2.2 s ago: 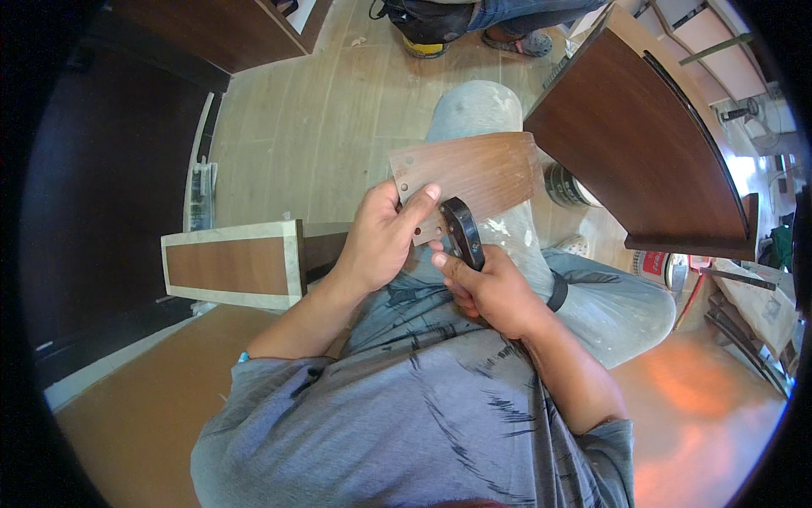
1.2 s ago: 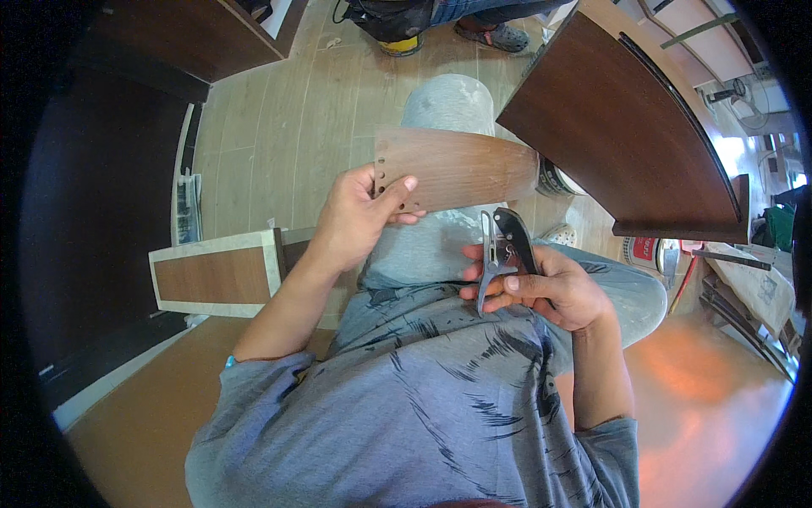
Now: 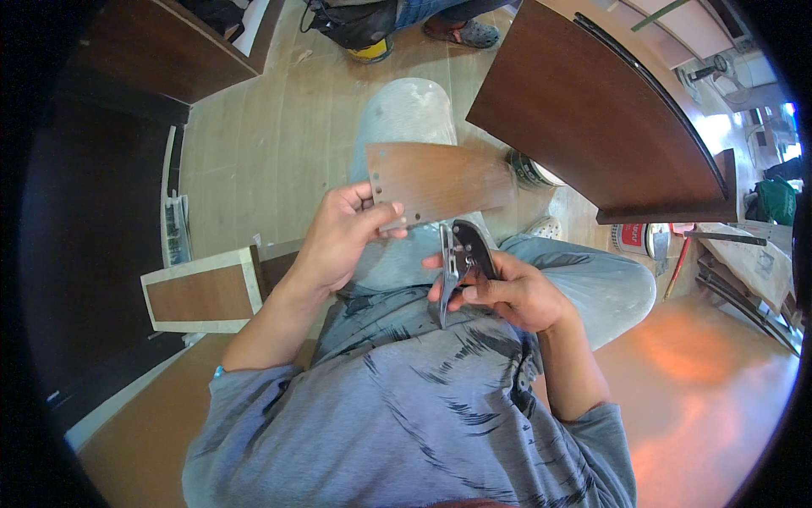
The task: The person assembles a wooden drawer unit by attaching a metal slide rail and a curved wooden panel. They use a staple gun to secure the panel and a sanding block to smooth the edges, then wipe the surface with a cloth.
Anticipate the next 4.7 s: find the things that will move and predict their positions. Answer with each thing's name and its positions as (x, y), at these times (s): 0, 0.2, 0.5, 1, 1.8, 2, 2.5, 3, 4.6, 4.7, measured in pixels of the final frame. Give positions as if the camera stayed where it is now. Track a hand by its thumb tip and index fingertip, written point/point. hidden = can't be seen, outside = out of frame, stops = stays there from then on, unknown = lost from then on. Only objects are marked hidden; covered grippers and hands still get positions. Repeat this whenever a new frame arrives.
wood-grain veneer sheet with punched holes: (439, 180) (414, 161) (408, 167) (410, 173) (410, 178) (410, 180) (419, 181) (420, 169) (451, 170) (450, 171)
black and chrome hole punch: (463, 258) (452, 248) (417, 238) (422, 233) (414, 233) (414, 237) (427, 235) (532, 255) (552, 317) (550, 316)
left hand: (397, 206)/(406, 199) (359, 189)/(369, 179) (359, 201)/(371, 197) (370, 212)/(380, 210) (371, 221)/(377, 211) (372, 226)/(377, 216) (387, 223)/(390, 210) (358, 175)/(362, 167) (384, 157)/(379, 144) (390, 161)/(384, 146)
right hand: (462, 297)/(430, 262) (449, 283)/(424, 249) (408, 279)/(395, 242) (401, 258)/(395, 250) (387, 261)/(408, 282) (383, 263)/(407, 285) (401, 262)/(425, 285) (527, 296)/(499, 246) (535, 356)/(540, 317) (531, 354)/(534, 316)

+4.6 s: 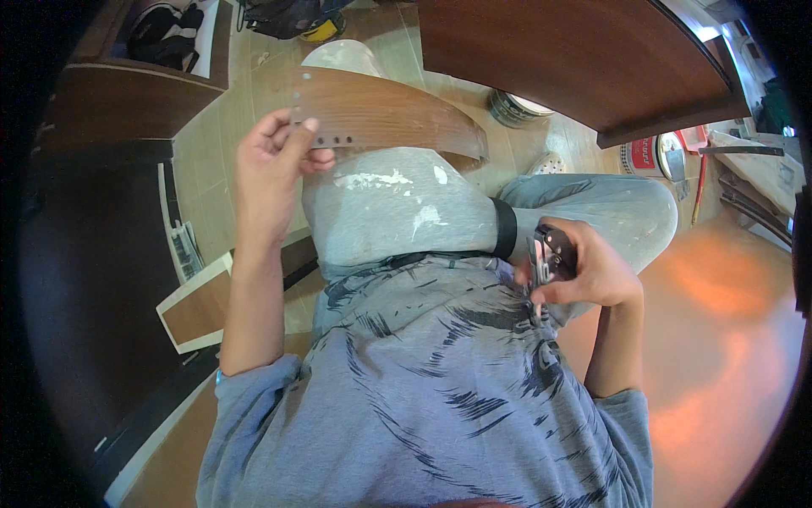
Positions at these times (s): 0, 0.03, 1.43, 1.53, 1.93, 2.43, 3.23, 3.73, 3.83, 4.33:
wood-grain veneer sheet with punched holes: (391, 116) (392, 116) (420, 128) (420, 128) (420, 128) (420, 128) (420, 128) (420, 128) (420, 128) (390, 112)
black and chrome hole punch: (549, 257) (545, 256) (517, 245) (517, 244) (513, 245) (530, 238) (543, 186) (555, 187) (555, 186) (483, 177)
left hand: (312, 124)/(310, 113) (320, 125)/(317, 113) (405, 233)/(413, 231) (423, 245)/(434, 244) (429, 235)/(425, 229) (429, 236)/(424, 234) outside outside outside (344, 127)/(345, 132)
right hand: (534, 306)/(536, 259) (529, 304)/(527, 257) (502, 281)/(491, 229) (502, 281)/(492, 231) (499, 280)/(490, 230) (522, 276)/(501, 227) (555, 216)/(523, 160) (563, 230)/(535, 161) (562, 232)/(534, 163) (501, 219)/(456, 169)

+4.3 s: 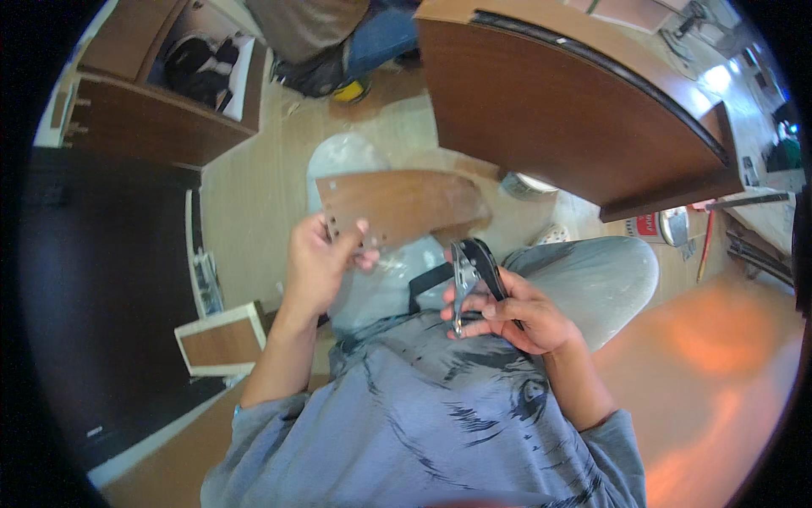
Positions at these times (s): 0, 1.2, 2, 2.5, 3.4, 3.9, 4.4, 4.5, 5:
wood-grain veneer sheet with punched holes: (401, 207) (354, 224) (355, 226) (356, 226) (363, 220) (359, 225) (365, 213) (364, 213) (354, 217)
black and chrome hole punch: (475, 274) (365, 276) (370, 277) (371, 275) (374, 266) (386, 286) (420, 292) (429, 296) (461, 312)
left hand: (361, 221)/(362, 222) (314, 255)/(320, 241) (316, 256)/(322, 243) (317, 258)/(323, 242) (325, 253)/(328, 239) (327, 250)/(331, 234) (320, 235)/(328, 218) (319, 239)/(325, 216) (322, 250)/(313, 202)
right hand: (485, 313)/(454, 264) (357, 296)/(362, 291) (359, 303)/(367, 285) (352, 299)/(363, 290) (359, 286)/(373, 285) (373, 318)/(374, 294) (417, 331)/(401, 293) (426, 331)/(409, 298) (458, 350)/(435, 326)

